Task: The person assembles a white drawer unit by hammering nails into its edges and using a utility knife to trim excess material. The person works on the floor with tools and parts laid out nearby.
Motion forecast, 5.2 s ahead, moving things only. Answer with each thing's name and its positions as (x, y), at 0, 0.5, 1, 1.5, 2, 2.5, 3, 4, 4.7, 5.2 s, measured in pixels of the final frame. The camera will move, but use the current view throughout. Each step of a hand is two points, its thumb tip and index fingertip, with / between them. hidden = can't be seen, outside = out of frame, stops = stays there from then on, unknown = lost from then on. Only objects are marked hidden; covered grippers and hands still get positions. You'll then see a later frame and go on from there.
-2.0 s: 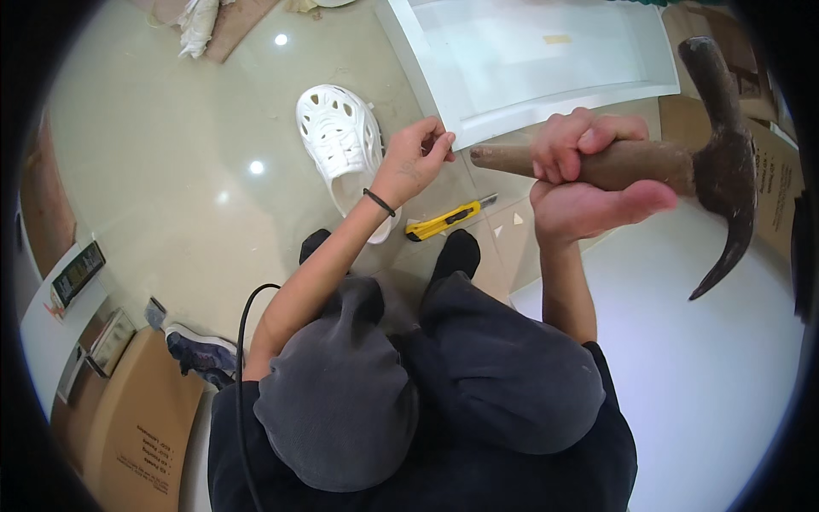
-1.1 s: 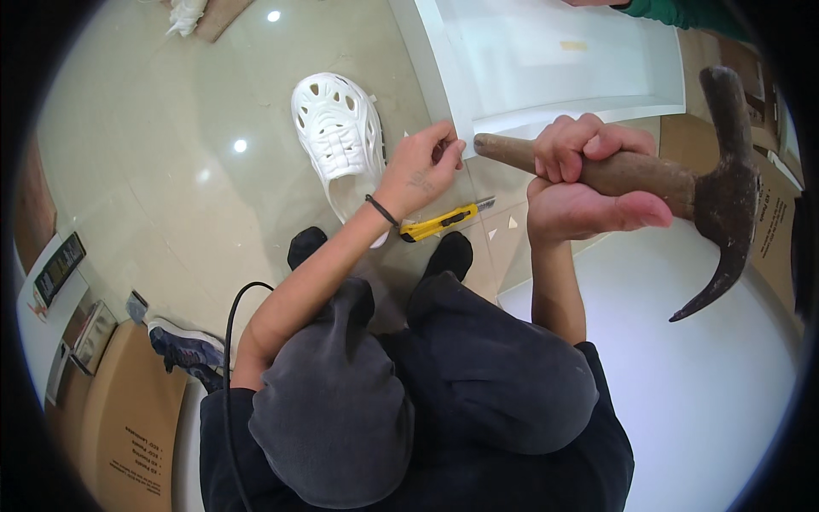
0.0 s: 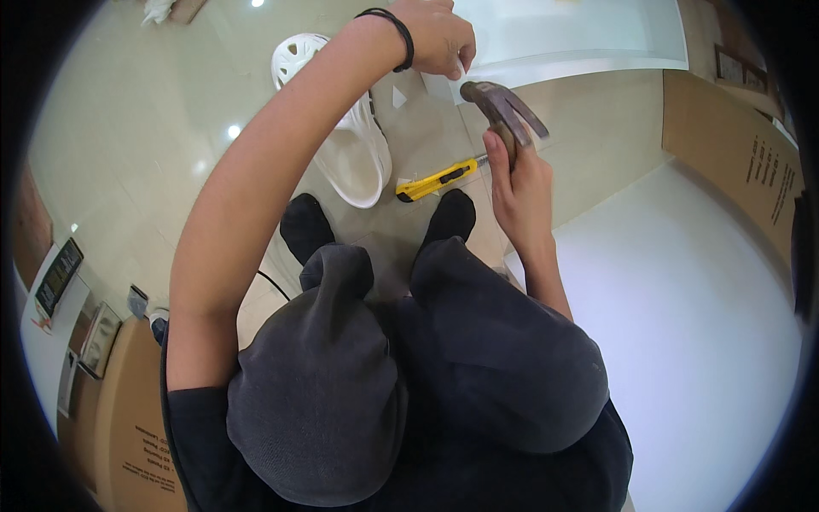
claw hammer with wooden handle: (508, 131) (502, 131) (513, 127) (507, 122) (507, 121) (502, 119) (508, 125) (507, 122) (536, 161) (512, 143)
left hand: (445, 78)/(450, 72) (445, 75)/(452, 65) (454, 100)/(448, 111) (456, 94)/(453, 111) (459, 93)/(459, 113) (446, 46)/(438, 59) (446, 52)/(434, 60) (450, 50)/(433, 61) (468, 84)/(441, 81) (451, 62)/(423, 66)
right hand: (485, 137)/(495, 125) (482, 134)/(490, 124) (500, 124)/(499, 123) (490, 123)/(498, 117) (491, 123)/(498, 115) (485, 124)/(491, 111) (490, 119)/(493, 121) (494, 120)/(496, 118) (525, 159)/(511, 156) (501, 148)/(504, 138)

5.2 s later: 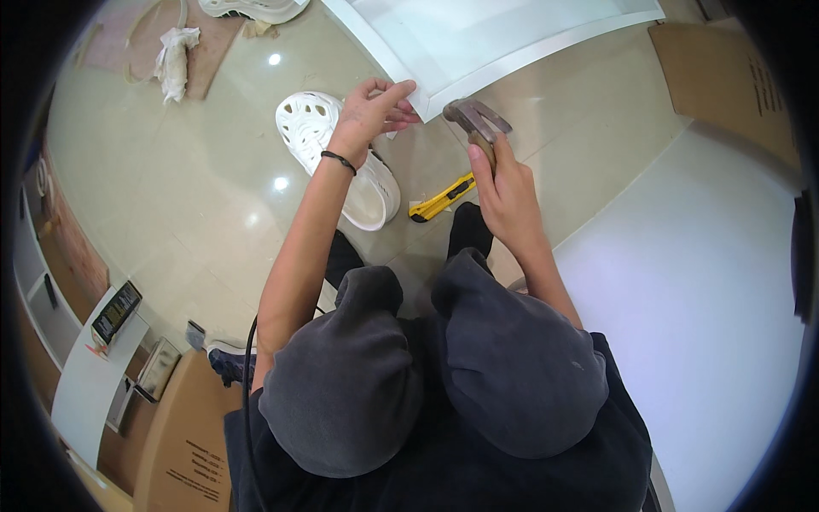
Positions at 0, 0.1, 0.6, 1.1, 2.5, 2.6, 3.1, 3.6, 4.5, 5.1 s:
claw hammer with wooden handle: (482, 142) (476, 135) (519, 171) (512, 154) (512, 156) (512, 156) (512, 156) (512, 156) (509, 143) (509, 143)
left hand: (415, 86)/(396, 96) (419, 86)/(398, 92) (379, 45)/(377, 22) (402, 130)/(399, 135) (345, 90)/(359, 108) (340, 108)/(352, 115) (360, 119)/(366, 125) (367, 119)/(373, 125) (422, 114)/(424, 131) (415, 122)/(421, 134)
right hand: (473, 149)/(480, 140) (467, 142)/(474, 133) (504, 171)/(510, 158) (501, 156)/(518, 146) (474, 157)/(480, 128) (441, 161)/(437, 123) (423, 150)/(435, 100) (427, 166)/(432, 121) (502, 148)/(517, 134) (503, 148)/(517, 134)

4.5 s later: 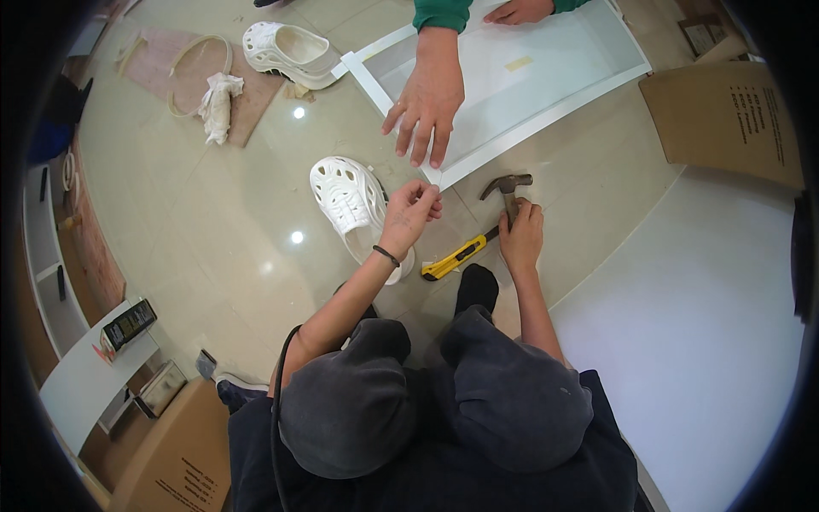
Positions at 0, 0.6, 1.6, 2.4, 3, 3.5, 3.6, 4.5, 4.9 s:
claw hammer with wooden handle: (512, 210) (511, 210) (511, 206) (515, 210) (512, 204) (524, 212) (529, 227) (485, 222) (473, 209)
left hand: (436, 185)/(437, 200) (430, 192)/(435, 202) (440, 184)/(439, 202) (452, 179)/(442, 199) (447, 172)/(442, 192) (434, 174)/(428, 190) (430, 166)/(424, 181) (440, 164)/(425, 177) (444, 165)/(425, 177)
right hand: (505, 215)/(519, 201) (506, 215)/(518, 201) (505, 215)/(520, 204) (509, 216)/(523, 204) (507, 212)/(522, 201) (516, 214)/(527, 209) (516, 219)/(523, 215) (477, 227)/(483, 206) (467, 216)/(472, 193)

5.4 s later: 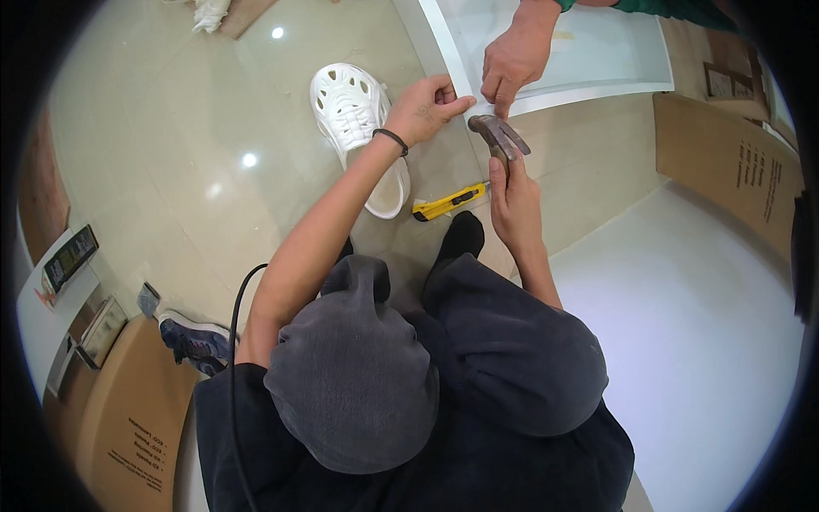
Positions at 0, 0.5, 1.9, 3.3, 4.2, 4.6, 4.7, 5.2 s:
claw hammer with wooden handle: (500, 156) (515, 154) (517, 145) (486, 141) (538, 188) (537, 189) (545, 195) (544, 203)
left hand: (474, 102)/(445, 108) (463, 121)/(465, 132) (462, 113)/(457, 127) (455, 117)/(451, 131) (435, 89)/(419, 119) unknown
right hand: (496, 162)/(502, 145) (505, 157)/(507, 144) (509, 147)/(510, 142) (492, 150)/(497, 140) (534, 179)/(549, 176) (538, 180)/(551, 176) (538, 175)/(547, 173) (452, 112)/(468, 120)

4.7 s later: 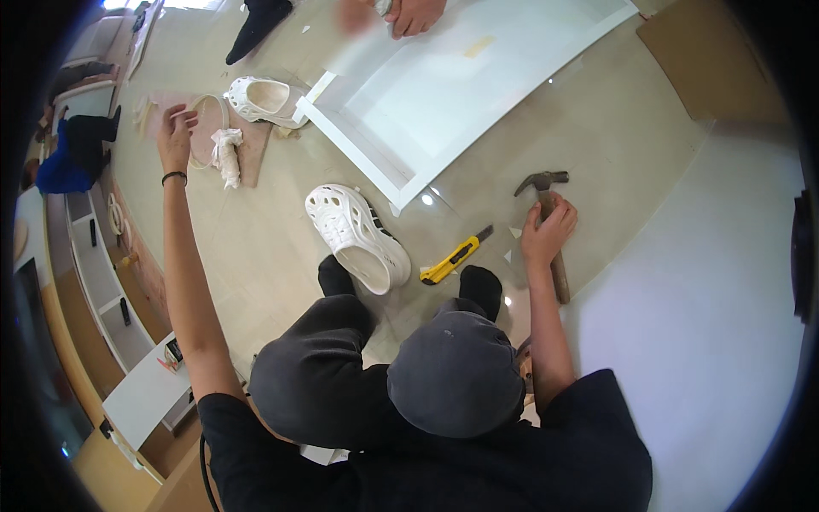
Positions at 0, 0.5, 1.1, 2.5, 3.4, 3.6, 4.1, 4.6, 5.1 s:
white drawer: (450, 77) (453, 67) (455, 52) (455, 65) (453, 59) (453, 56) (450, 55) (456, 70) (493, 101)
left hand: (179, 116)/(183, 109) (310, 101)/(312, 103) (315, 92)/(322, 98) (322, 102)/(337, 95) (315, 95)/(325, 99) (316, 99)/(323, 107) (324, 94)/(337, 85) (337, 104)/(341, 106) (381, 135)/(390, 141)
right hand: (531, 201)/(541, 194) (396, 195)/(427, 187) (403, 175)/(447, 161) (428, 190)/(463, 174) (419, 189)/(448, 177) (415, 192)/(446, 179) (422, 176)/(454, 172) (461, 185)/(487, 179) (526, 201)/(543, 193)

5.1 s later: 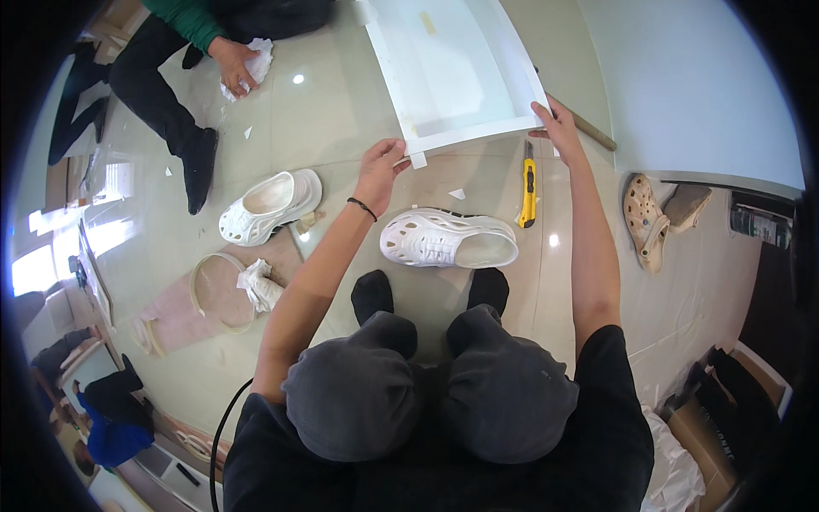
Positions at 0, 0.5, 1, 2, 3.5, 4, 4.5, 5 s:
yellow utility knife: (527, 187) (527, 187) (539, 192) (537, 191) (448, 195) (447, 177) (456, 165) (450, 192)
white drawer: (448, 58) (456, 68) (474, 84) stops
left hand: (400, 140)/(407, 143) (409, 157)/(413, 153) (367, 74)/(373, 52) (436, 114)/(443, 98) (440, 203)/(445, 209) (448, 191)/(445, 185) (460, 175)/(458, 174) (455, 176)/(457, 177)
right hand: (531, 102)/(531, 93) (555, 118)/(555, 115) (546, 181)/(557, 178) (537, 165)/(540, 171) (476, 169)/(472, 150) (478, 152)/(475, 142) (472, 141)/(473, 139) (464, 147)/(464, 136)

